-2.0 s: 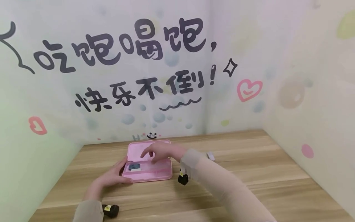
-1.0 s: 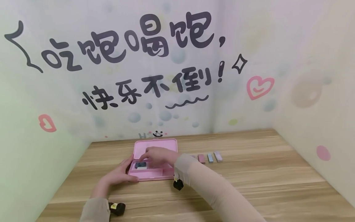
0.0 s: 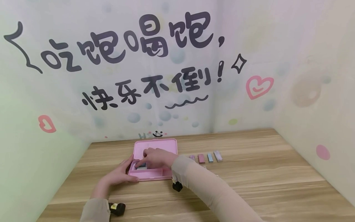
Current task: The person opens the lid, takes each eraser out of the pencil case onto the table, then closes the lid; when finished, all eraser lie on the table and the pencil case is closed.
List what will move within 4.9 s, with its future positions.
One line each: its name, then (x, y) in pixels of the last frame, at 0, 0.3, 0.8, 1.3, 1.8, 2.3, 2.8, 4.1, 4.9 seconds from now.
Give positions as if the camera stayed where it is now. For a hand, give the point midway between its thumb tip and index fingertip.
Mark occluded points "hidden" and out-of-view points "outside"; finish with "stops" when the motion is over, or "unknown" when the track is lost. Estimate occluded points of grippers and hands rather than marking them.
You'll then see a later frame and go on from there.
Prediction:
white eraser: (141, 168) (142, 168) (142, 167) (147, 164) (157, 163) (165, 160) (181, 163) (212, 164) (214, 170)
right hand: (141, 167) (141, 168) (142, 167) (146, 163) (156, 162) (165, 160) (180, 163) (212, 165) (214, 171)

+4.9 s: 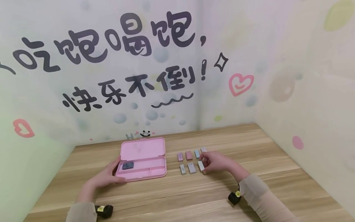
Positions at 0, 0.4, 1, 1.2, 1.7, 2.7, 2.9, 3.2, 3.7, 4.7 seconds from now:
right hand: (201, 166) (200, 166) (200, 166) (200, 166) (200, 165) (161, 153) (153, 150) (145, 152) (135, 158) (128, 165)

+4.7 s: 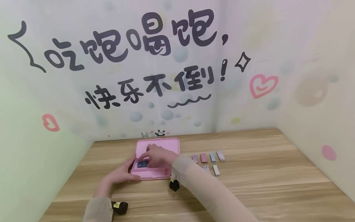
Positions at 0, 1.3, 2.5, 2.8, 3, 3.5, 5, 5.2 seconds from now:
dark blue eraser: (143, 164) (143, 164) (158, 160) (161, 159) (165, 159) (180, 160) (225, 163) (225, 164)
right hand: (143, 164) (143, 164) (157, 160) (161, 160) (165, 160) (180, 160) (225, 164) (225, 165)

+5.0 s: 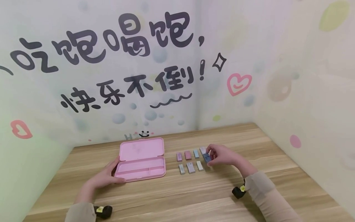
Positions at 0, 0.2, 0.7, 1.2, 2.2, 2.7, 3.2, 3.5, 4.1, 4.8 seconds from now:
right hand: (206, 159) (207, 160) (207, 163) (207, 164) (201, 155) (175, 134) (166, 133) (163, 135) (159, 137) (156, 138)

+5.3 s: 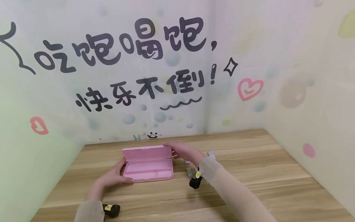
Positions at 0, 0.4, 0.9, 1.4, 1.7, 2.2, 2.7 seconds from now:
right hand: (163, 146) (163, 153) (163, 162) (164, 166) stops

